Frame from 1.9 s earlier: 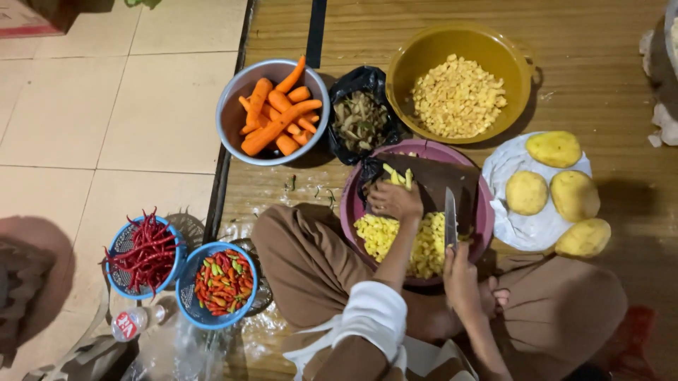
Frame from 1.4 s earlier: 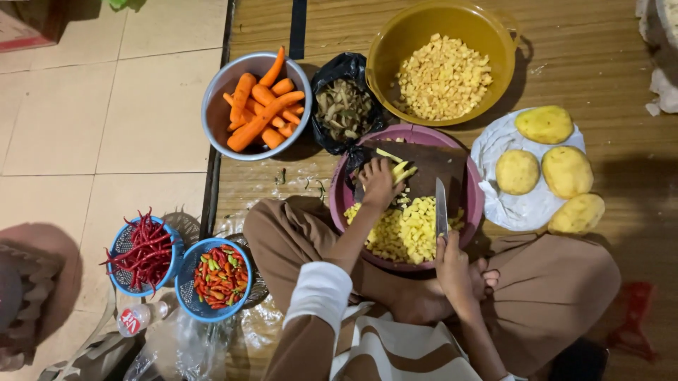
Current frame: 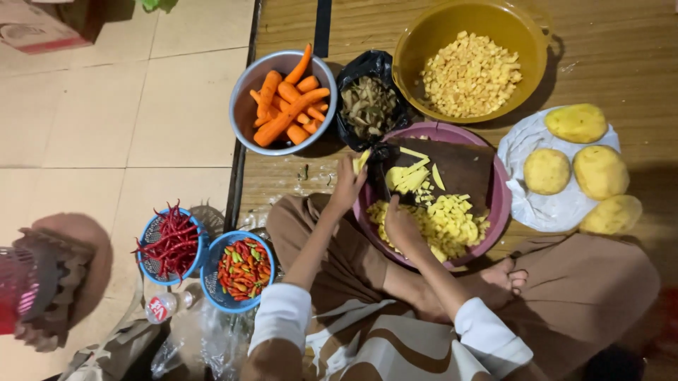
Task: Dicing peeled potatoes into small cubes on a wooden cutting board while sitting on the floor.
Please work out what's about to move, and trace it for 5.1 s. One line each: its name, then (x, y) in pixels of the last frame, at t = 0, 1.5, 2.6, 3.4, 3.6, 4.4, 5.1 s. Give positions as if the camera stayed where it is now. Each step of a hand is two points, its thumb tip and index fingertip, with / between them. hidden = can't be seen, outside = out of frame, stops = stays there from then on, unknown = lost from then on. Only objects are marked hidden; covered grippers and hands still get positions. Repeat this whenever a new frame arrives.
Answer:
kitchen knife: (386, 185) (404, 179) (393, 179) (378, 174) (378, 172) (384, 178) (382, 179)
bunch of potato sticks: (360, 162) (392, 181) (385, 181) (383, 178) (386, 177) (383, 179) (381, 181)
left hand: (366, 169)/(358, 156) (399, 194)/(386, 167) (385, 192)/(375, 173) (386, 192)/(375, 172) (388, 192)/(378, 173) (386, 193)/(376, 178) (387, 193)/(373, 179)
right hand: (388, 212)/(392, 200) (411, 213)/(414, 194) (398, 204)/(404, 195) (379, 183)/(396, 203) (382, 197)/(388, 191) (388, 196)/(399, 198) (387, 201)/(400, 195)

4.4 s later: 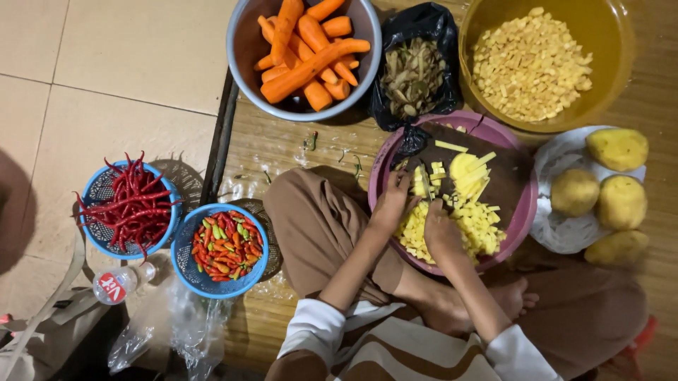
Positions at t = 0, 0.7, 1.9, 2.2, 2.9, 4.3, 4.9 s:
kitchen knife: (427, 185) (425, 186) (463, 220) (448, 213) (432, 212) (443, 209) (471, 226)
left hand: (420, 199)/(410, 180) (421, 200)/(407, 180) (406, 182)/(400, 177) (404, 179)/(397, 179) (397, 173)/(399, 170) (421, 197)/(417, 194) (445, 151)/(445, 141)
right hand: (432, 210)/(437, 209) (430, 215)/(440, 207) (453, 244)/(463, 242) (442, 247)/(454, 242) (435, 234)/(447, 231) (457, 250)/(449, 212) (475, 264)/(477, 240)

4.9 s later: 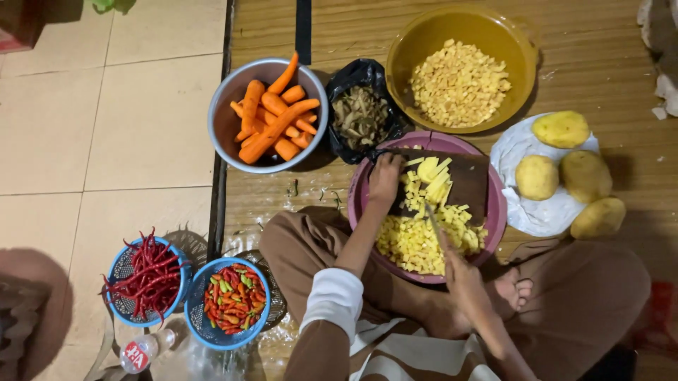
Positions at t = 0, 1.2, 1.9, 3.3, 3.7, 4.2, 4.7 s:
kitchen knife: (436, 230) (405, 196) (387, 200) (466, 214) (424, 201) (418, 200) (407, 198)
single potato stick: (414, 161) (399, 202) (395, 201) hidden hidden hidden hidden
pair of potato sticks: hidden (440, 169) (440, 169) (417, 159) (389, 194) (399, 199) (392, 200)
left hand: (401, 169)/(400, 161) (387, 212)/(388, 212) (383, 209)/(384, 210) (408, 178)/(417, 163) (386, 205)/(380, 197) (396, 213)/(391, 194) (383, 208)/(382, 197)
right hand: (448, 264)/(445, 241) (419, 230)/(408, 199) (410, 234)/(394, 205) (466, 239)/(469, 210) (429, 231)/(423, 202) (429, 232)/(423, 202) (421, 236)/(414, 208)

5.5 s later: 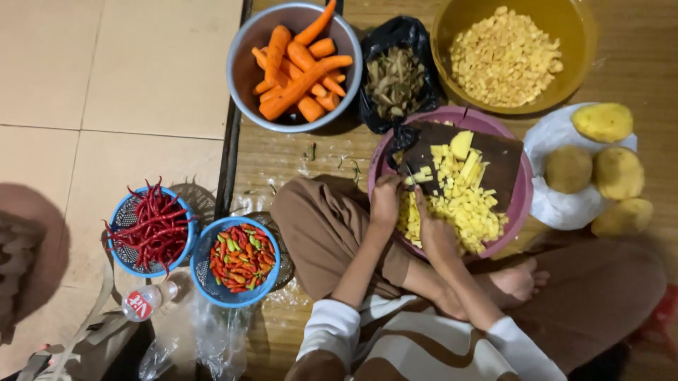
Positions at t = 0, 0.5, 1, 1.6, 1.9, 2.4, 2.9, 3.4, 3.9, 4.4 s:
kitchen knife: (412, 179) (414, 174) (557, 208) (569, 218) (535, 199) (462, 182) (455, 176) (454, 179) (446, 171) (438, 173)
small stack of potato strips: (472, 166) (472, 166) (472, 166) (487, 163) (464, 163) (416, 184) (438, 172) (441, 175) (439, 177) (433, 174)
left hand: (406, 184)/(408, 181) (405, 187)/(407, 181) (495, 184)/(470, 164) (496, 173)/(498, 171) (469, 173)/(475, 156) (412, 197)/(410, 185) (440, 183)/(428, 167) (436, 185)/(431, 174) stops
right hand: (429, 219)/(419, 187) (428, 215)/(420, 183) (549, 244)/(562, 214) (559, 251)/(576, 223) (525, 237)/(540, 203) (466, 212)/(462, 181) (468, 214)/(464, 184) (465, 216)/(459, 185) (459, 216)/(451, 182) (451, 214)/(443, 179)

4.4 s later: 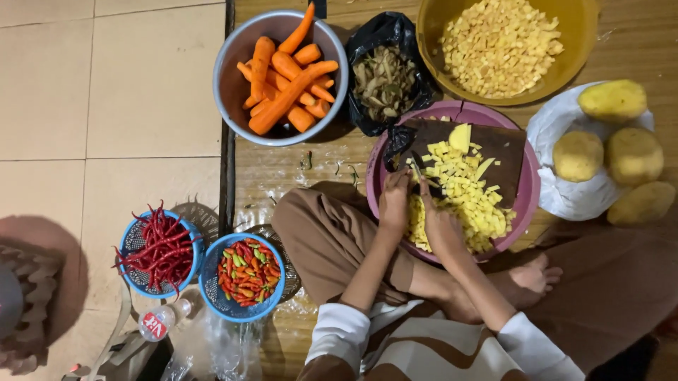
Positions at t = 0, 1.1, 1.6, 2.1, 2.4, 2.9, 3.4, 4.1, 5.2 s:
kitchen knife: (418, 173) (429, 182) (551, 205) (551, 206) (489, 198) (439, 183) (433, 188) (411, 171) (410, 182)
potato wedge: (460, 138) (460, 138) (456, 130) (483, 133) (426, 129) (418, 190) (419, 178) (412, 179) (407, 178)
left hand: (415, 183)/(411, 177) (412, 190)/(413, 184) (459, 137)/(449, 127) (482, 148)/(467, 124) (433, 140)/(415, 125) (417, 201)/(408, 182) (417, 191)/(406, 176) (415, 190)/(408, 180) (411, 189)/(403, 181)
right hand: (434, 214)/(424, 179) (445, 222)/(435, 182) (542, 246)/(565, 212) (551, 252)/(560, 223) (493, 247)/(492, 211) (450, 217)/(443, 183) (451, 227)/(438, 191) (434, 206)/(416, 175) (432, 219)/(413, 188)

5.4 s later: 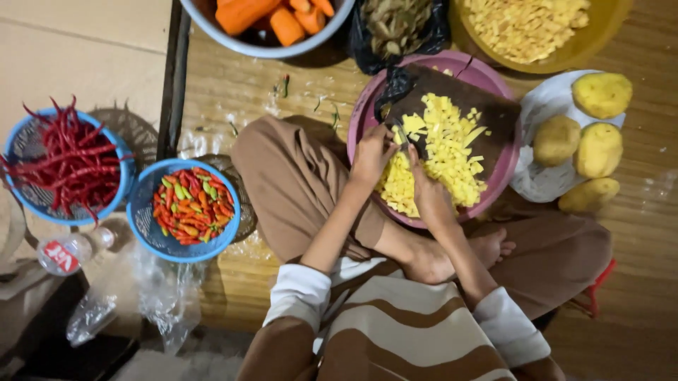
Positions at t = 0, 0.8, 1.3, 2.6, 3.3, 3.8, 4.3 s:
kitchen knife: (405, 140) (531, 200) (525, 192) (424, 157) (411, 152) (398, 151) (392, 152)
thin potato sliver: (475, 134) (473, 140) (397, 109) (402, 134) (395, 132) stops
left hand: (397, 148)/(390, 137) (473, 133)/(471, 127) (394, 114)/(390, 112) (391, 143)/(393, 137) (381, 144)/(382, 141) (379, 141)/(379, 140) (378, 139)/(377, 137)
right hand: (421, 180)/(411, 147) (509, 221)/(547, 204) (503, 216)/(537, 195) (425, 202)/(427, 169) (419, 195)/(416, 160) (412, 194)/(405, 161) (406, 197)/(399, 162)

